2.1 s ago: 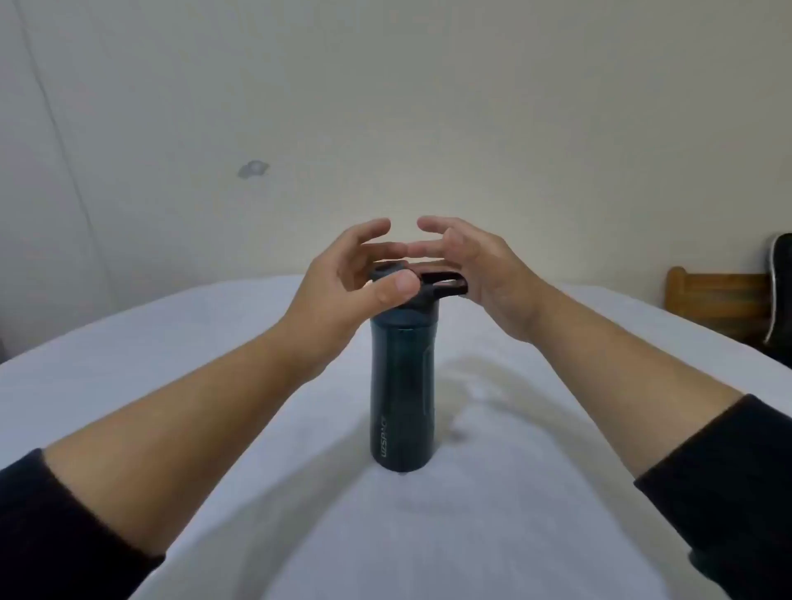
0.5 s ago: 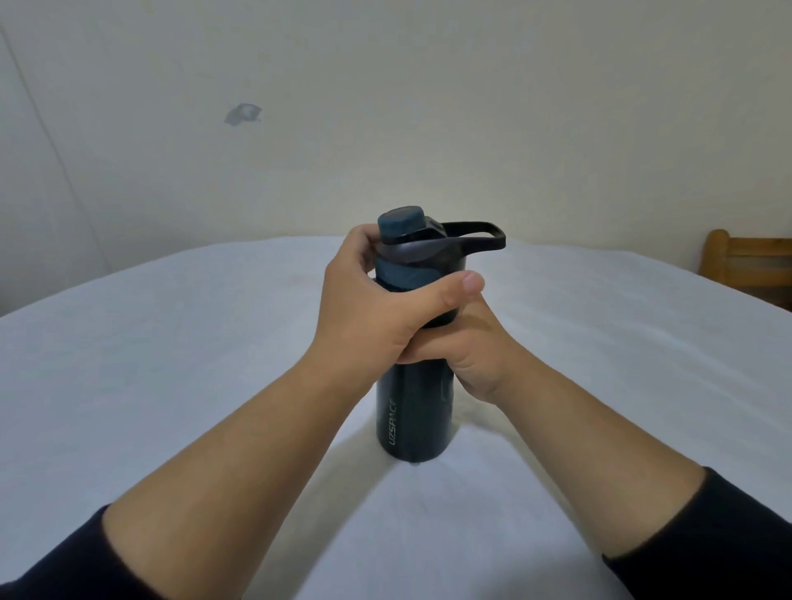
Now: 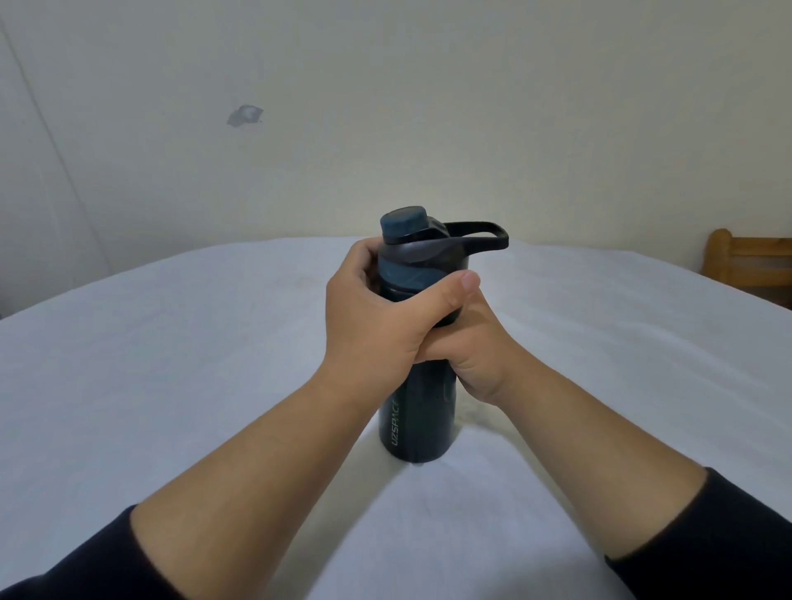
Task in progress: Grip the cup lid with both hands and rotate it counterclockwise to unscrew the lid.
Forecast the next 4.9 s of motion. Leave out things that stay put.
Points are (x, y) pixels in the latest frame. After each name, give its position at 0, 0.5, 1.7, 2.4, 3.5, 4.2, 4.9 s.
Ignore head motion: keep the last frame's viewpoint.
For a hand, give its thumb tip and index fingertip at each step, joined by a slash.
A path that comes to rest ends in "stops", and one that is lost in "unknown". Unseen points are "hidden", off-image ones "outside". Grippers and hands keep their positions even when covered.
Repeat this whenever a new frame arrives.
left hand: (468, 274)/(418, 252) (466, 277)/(427, 255) (482, 277)/(453, 260) (469, 294)/(458, 272) (469, 288)/(448, 277) (481, 278)/(436, 273) (406, 275)/(395, 261)
right hand: (393, 349)/(370, 287) (395, 348)/(375, 299) (397, 350)/(381, 319) (399, 354)/(389, 328) (399, 348)/(381, 306) (397, 349)/(379, 303) (392, 348)/(379, 311)

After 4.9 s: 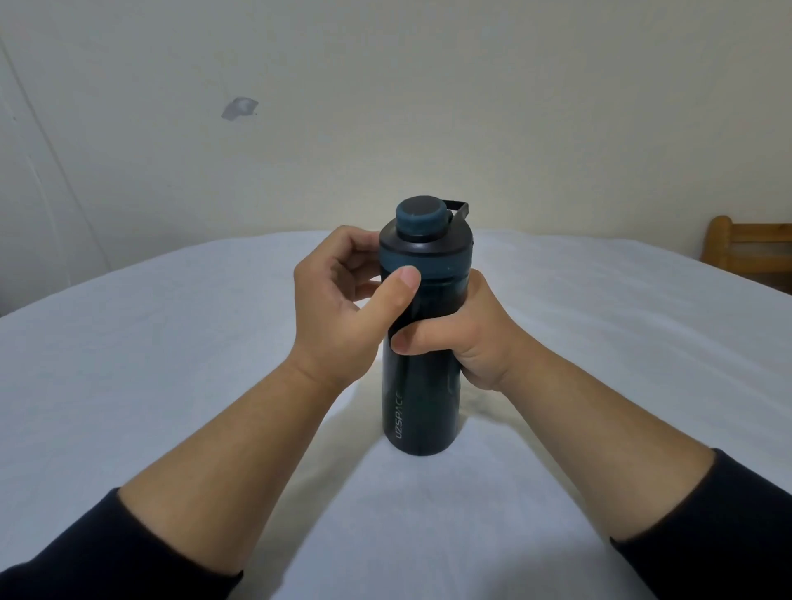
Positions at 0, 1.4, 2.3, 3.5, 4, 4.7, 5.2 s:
left hand: (405, 263)/(394, 250) (471, 275)/(444, 262) (400, 260)/(411, 249) (459, 264)/(430, 252) (474, 260)/(441, 249) (456, 262)/(408, 255) (408, 271)/(393, 262)

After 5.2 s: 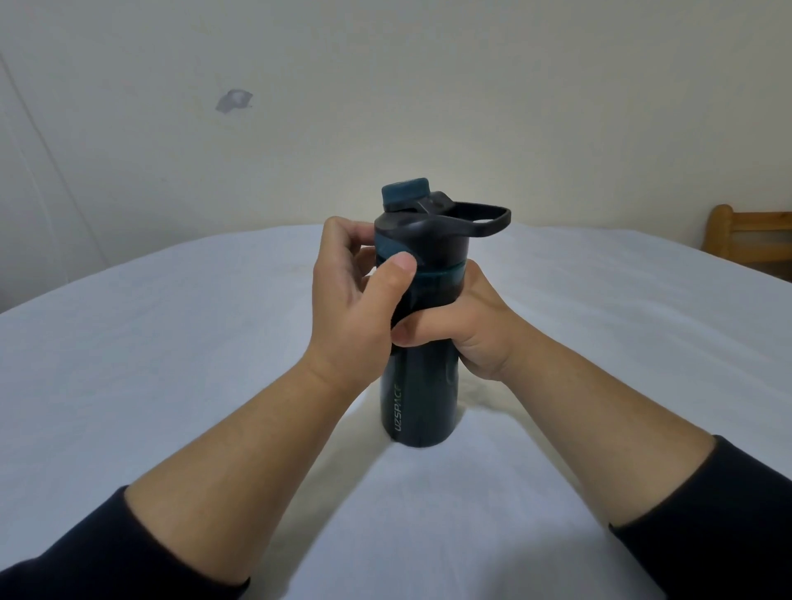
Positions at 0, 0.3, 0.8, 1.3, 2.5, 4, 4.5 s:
left hand: (403, 261)/(389, 252) (417, 258)/(387, 245) (437, 256)/(416, 219) (461, 260)/(435, 246) (467, 254)/(385, 243) (459, 248)/(428, 235) (479, 251)/(434, 235)
right hand: (393, 332)/(382, 299) (393, 329)/(382, 298) (393, 330)/(381, 303) (397, 333)/(376, 289) (397, 336)/(377, 291) (394, 327)/(377, 282) (396, 334)/(377, 293)

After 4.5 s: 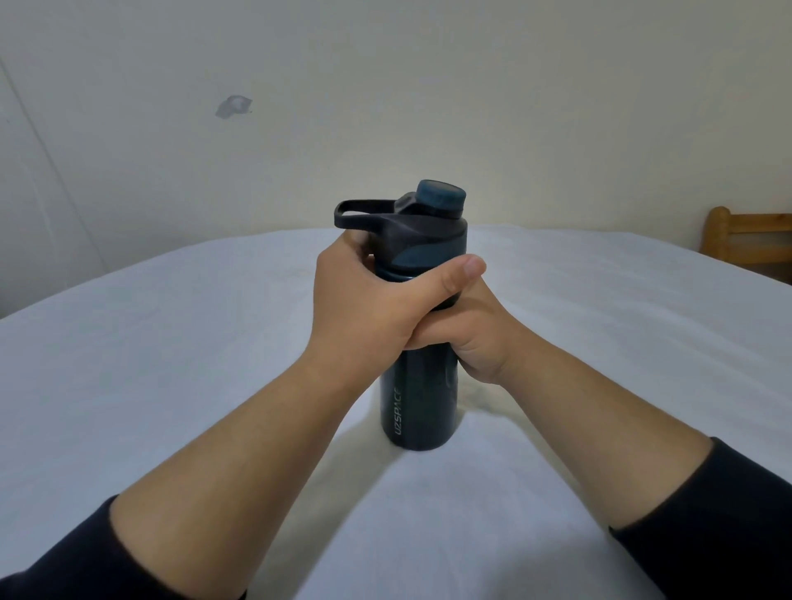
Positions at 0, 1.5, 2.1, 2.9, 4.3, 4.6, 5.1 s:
left hand: (476, 255)/(432, 239) (435, 251)/(376, 240) (460, 249)/(421, 232) (477, 259)/(408, 241) (433, 255)/(379, 244) (448, 254)/(382, 221) (465, 242)/(424, 227)
right hand: (395, 337)/(376, 297) (392, 335)/(370, 289) (394, 332)/(368, 283) (394, 336)/(367, 280) (389, 335)/(374, 287) (391, 332)/(365, 287) (395, 332)/(374, 289)

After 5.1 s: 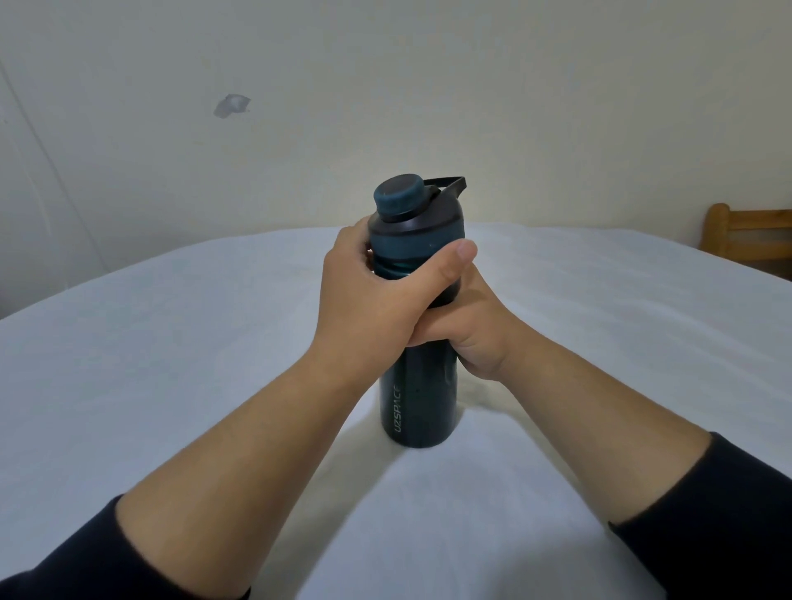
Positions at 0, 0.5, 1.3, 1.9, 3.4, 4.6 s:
black and blue cup lid with loop handle: (416, 223) (416, 224) (418, 224) (419, 222) (413, 206) (412, 192)
left hand: (463, 239)/(422, 224) (450, 241)/(414, 231) (412, 254)/(389, 245) (416, 247)/(397, 228) (456, 220)/(417, 207) (460, 205)/(421, 186)
right hand: (394, 329)/(373, 287) (389, 334)/(371, 287) (388, 334)/(377, 296) (390, 334)/(380, 300) (393, 336)/(383, 306) (436, 207)/(405, 174)

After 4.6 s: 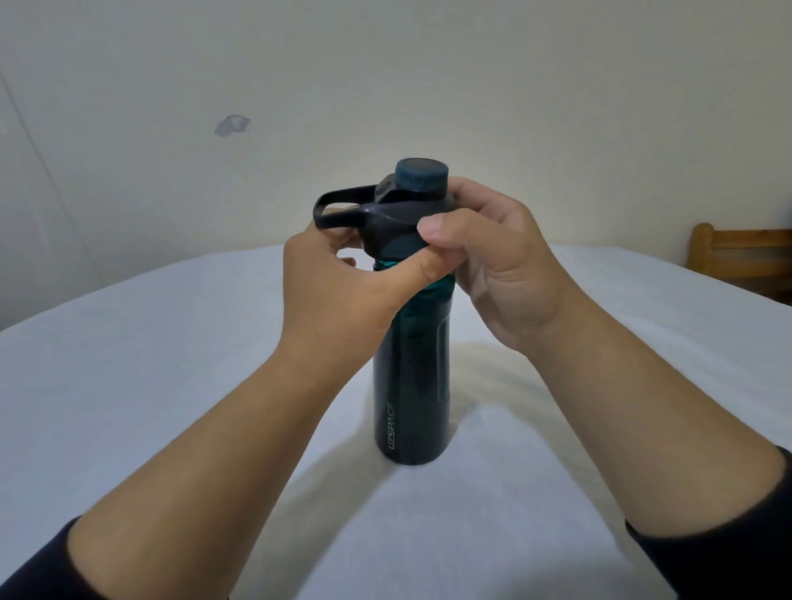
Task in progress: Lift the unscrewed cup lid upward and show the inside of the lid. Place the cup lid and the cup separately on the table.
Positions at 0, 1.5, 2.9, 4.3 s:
black and blue cup lid with loop handle: (406, 218) (403, 140) (437, 161) (459, 189)
dark teal translucent cup body: (412, 365) (412, 365) (412, 365) (394, 337)
left hand: (451, 232)/(414, 212) (299, 142)/(326, 181) (364, 146)/(375, 169) (416, 324)/(415, 274)
right hand: (428, 233)/(399, 200) (407, 243)/(425, 119) (449, 145)/(436, 145) (452, 184)/(455, 181)

